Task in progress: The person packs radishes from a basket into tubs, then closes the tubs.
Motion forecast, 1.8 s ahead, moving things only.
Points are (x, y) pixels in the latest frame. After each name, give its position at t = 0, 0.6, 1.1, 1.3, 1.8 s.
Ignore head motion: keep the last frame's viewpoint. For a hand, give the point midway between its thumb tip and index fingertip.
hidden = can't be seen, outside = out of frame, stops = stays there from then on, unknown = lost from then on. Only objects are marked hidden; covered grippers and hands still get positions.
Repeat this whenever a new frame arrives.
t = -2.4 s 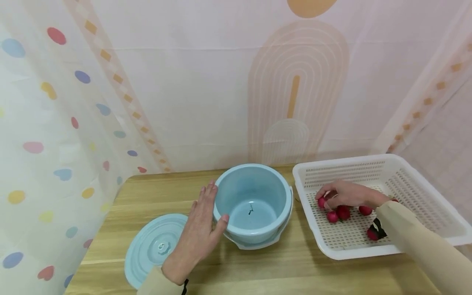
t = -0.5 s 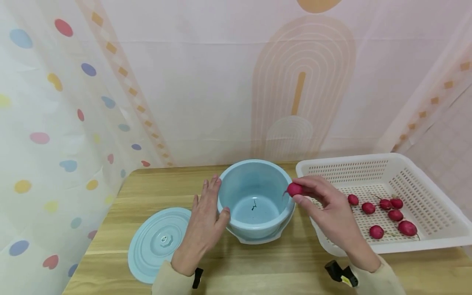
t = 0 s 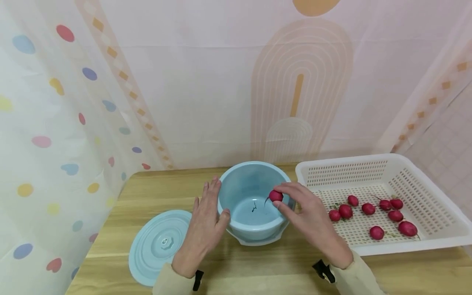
red radish with thin root: (276, 196) (254, 209) stops
right hand: (263, 197) (259, 202) (277, 214) (292, 215) (320, 208)

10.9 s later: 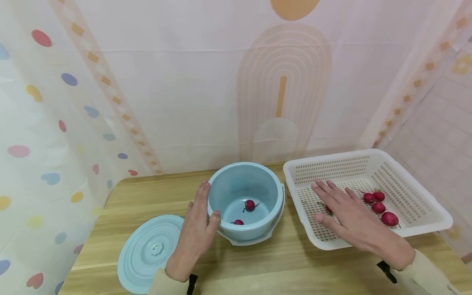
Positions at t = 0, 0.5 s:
right hand: (302, 199) (320, 195)

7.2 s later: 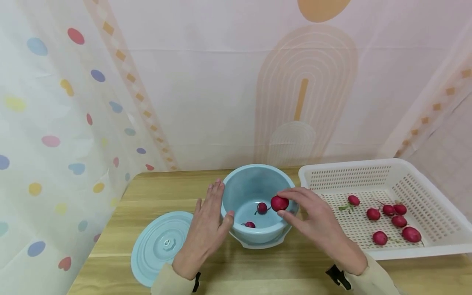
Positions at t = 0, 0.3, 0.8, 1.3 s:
large red radish: (280, 202) (274, 207) (273, 223) (273, 223)
right hand: (268, 205) (261, 206) (279, 208) (312, 204)

